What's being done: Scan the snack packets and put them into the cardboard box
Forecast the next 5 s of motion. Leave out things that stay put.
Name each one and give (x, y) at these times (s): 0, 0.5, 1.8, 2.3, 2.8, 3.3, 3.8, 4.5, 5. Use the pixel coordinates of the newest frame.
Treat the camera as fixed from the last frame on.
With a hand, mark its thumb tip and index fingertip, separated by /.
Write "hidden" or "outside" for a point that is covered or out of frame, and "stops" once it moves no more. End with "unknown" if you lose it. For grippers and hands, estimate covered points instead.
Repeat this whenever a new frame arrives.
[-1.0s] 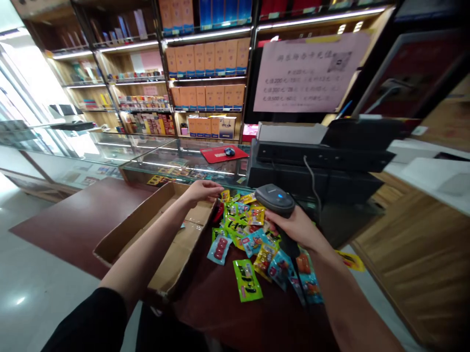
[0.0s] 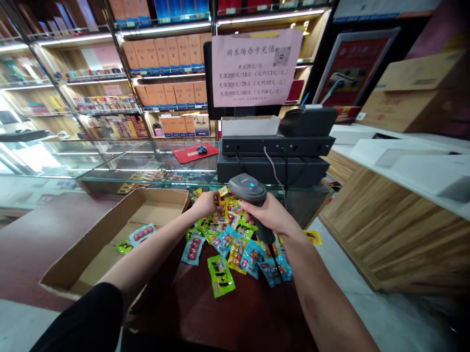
gray barcode scanner: (248, 192) (211, 218) (203, 227) (207, 222) (237, 200) (266, 197) (251, 208) (212, 229) (217, 236)
yellow snack packet: (222, 206) (187, 206) (186, 206) (146, 199) (141, 210) (135, 222) stops
yellow snack packet: hidden hidden hidden hidden hidden hidden (228, 206) (204, 197) (206, 200)
left hand: (223, 211)/(220, 203) (177, 201)/(177, 199) (175, 202)/(176, 200) (127, 189)/(130, 189) (184, 193)/(183, 191) (236, 219)/(230, 211) (227, 222)/(227, 217) (197, 198)/(201, 192) (199, 202)/(204, 194)
right hand: (239, 204)/(243, 210) (205, 233)/(208, 232) (200, 242)/(199, 241) (200, 237)/(205, 236) (226, 213)/(233, 218) (255, 209)/(257, 213) (241, 222)/(242, 225) (203, 244)/(207, 251) (207, 249)/(212, 259)

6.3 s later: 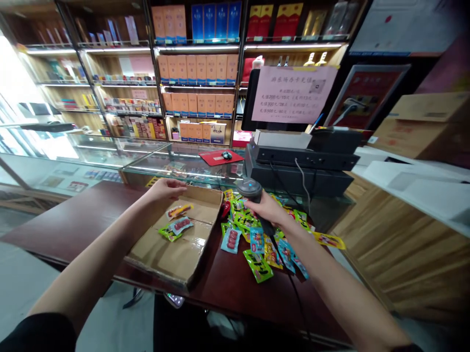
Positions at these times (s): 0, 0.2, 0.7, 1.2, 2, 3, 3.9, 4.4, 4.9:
gray barcode scanner: (250, 191) (245, 188) (274, 202) (288, 219) (260, 225) (259, 220) (218, 212) (255, 211) (281, 216)
green snack packet: hidden hidden hidden (241, 206) (237, 201) (235, 196) (177, 228) stops
left hand: (189, 191)/(187, 187) (195, 193)/(193, 189) (245, 221)/(246, 212) (241, 227)/(242, 216) (238, 202)/(231, 197) (236, 198)/(229, 194) (175, 192)/(173, 191) (230, 196)/(227, 196) (238, 206)/(235, 201)
right hand: (243, 203)/(248, 203) (241, 202)/(245, 200) (269, 215)/(268, 211) (282, 231)/(281, 226) (255, 234)/(254, 230) (254, 230)/(254, 230) (213, 224)/(217, 227) (250, 222)/(251, 224) (275, 226)/(276, 226)

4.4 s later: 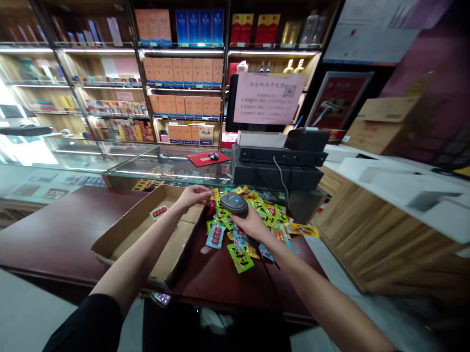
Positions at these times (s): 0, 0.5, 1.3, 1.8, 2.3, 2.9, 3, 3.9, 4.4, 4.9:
gray barcode scanner: (235, 205) (259, 209) (252, 211) (232, 208) (231, 209) (234, 207) (232, 206) (234, 204) (266, 211) (260, 213)
green snack packet: hidden (221, 200) (223, 199) (217, 192) (217, 194) (210, 190) (199, 187) (177, 219) stops
left hand: (212, 193)/(210, 193) (223, 203)/(220, 198) (226, 206)/(224, 199) (214, 191)/(211, 188) (212, 192)/(210, 189) (207, 188)/(204, 185) (196, 186)/(193, 184) (201, 192)/(200, 191) (238, 205)/(232, 204) (237, 219)/(232, 215)
right hand: (230, 216)/(232, 218) (253, 218)/(255, 218) (247, 219)/(249, 224) (227, 218)/(230, 222) (226, 217)/(227, 221) (227, 217)/(231, 219) (225, 216)/(228, 218) (228, 214)/(231, 216) (261, 218)/(263, 222) (255, 222)/(257, 225)

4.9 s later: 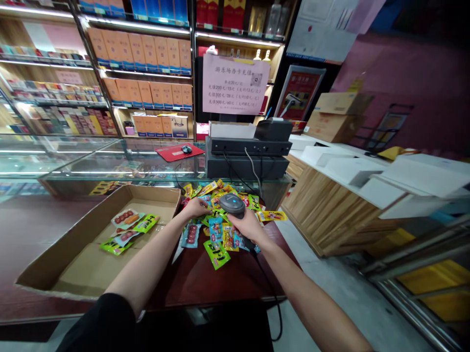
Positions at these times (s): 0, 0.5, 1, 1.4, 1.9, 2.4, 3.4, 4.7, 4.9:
gray barcode scanner: (233, 206) (227, 206) (215, 208) (216, 208) (217, 208) (205, 204) (222, 199) (231, 207) (226, 207)
green snack packet: (207, 203) (203, 193) (199, 193) (199, 193) (200, 193) (169, 186) (143, 207) stops
left hand: (212, 214)/(207, 210) (202, 195)/(194, 195) (193, 194)/(188, 192) (194, 196)/(188, 192) (195, 195)/(189, 192) (161, 187)/(156, 185) (198, 189)/(194, 190) (205, 206)/(200, 206) (202, 198)/(198, 199)
right hand: (228, 216)/(231, 219) (222, 216)/(224, 219) (212, 220)/(215, 220) (213, 220)/(215, 220) (213, 221)/(216, 221) (200, 215)/(203, 215) (216, 209)/(219, 209) (226, 215)/(227, 215) (221, 217)/(223, 218)

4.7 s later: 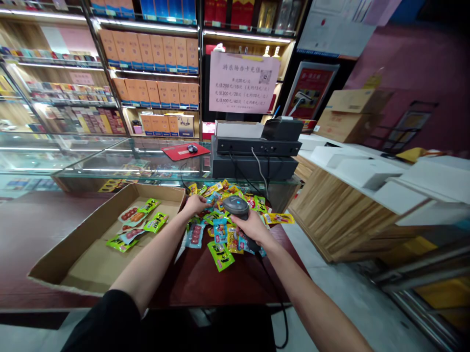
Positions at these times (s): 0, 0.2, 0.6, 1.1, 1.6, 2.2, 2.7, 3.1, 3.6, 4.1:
gray barcode scanner: (236, 208) (231, 209) (231, 210) (231, 209) (225, 204) (188, 205) (230, 203) (240, 209) (234, 211) (234, 212)
blue snack packet: (211, 199) (208, 204) (208, 203) (209, 204) (190, 194) (117, 229) stops
left hand: (210, 207)/(205, 206) (207, 199)/(203, 199) (209, 197)/(202, 199) (208, 198)/(201, 199) (190, 188)/(184, 190) (128, 192)/(127, 194) (202, 194)/(196, 195) (213, 213)/(208, 212) (212, 221)/(217, 207) (209, 216)/(208, 214)
right hand: (231, 217)/(232, 217) (226, 218)/(228, 220) (226, 218)/(229, 223) (226, 218)/(230, 224) (218, 214)/(222, 218) (183, 218)/(188, 220) (224, 214)/(226, 217) (235, 219)/(236, 221) (230, 221)/(232, 222) (229, 221)/(231, 223)

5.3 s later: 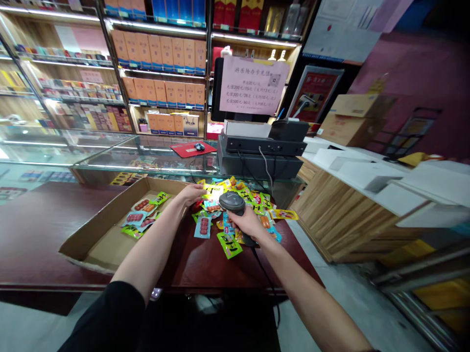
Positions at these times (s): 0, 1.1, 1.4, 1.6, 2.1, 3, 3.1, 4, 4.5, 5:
gray barcode scanner: (232, 203) (187, 203) (212, 198) (233, 198) (243, 207) (237, 207) (238, 205) (239, 205) (232, 197) (191, 195)
green snack packet: (213, 192) (130, 220) (139, 232) stops
blue snack packet: (203, 227) (203, 227) (203, 227) (203, 227) (202, 231) (214, 198) (215, 196) (216, 198) (205, 186) (145, 193)
left hand: (212, 192)/(208, 191) (137, 194)/(137, 191) (181, 190)/(181, 190) (212, 195)/(210, 194) (205, 238)/(209, 223) (219, 195)/(215, 196) (218, 194)/(215, 195) (217, 196)/(212, 194) (205, 185)/(199, 183) (143, 184)/(141, 185)
right hand: (227, 212)/(230, 218) (182, 213)/(187, 214) (207, 208)/(210, 211) (227, 207)/(229, 210) (239, 215)/(241, 218) (231, 216)/(235, 220) (233, 215)/(236, 219) (235, 215)/(238, 219) (225, 206)/(226, 206) (186, 206)/(188, 207)

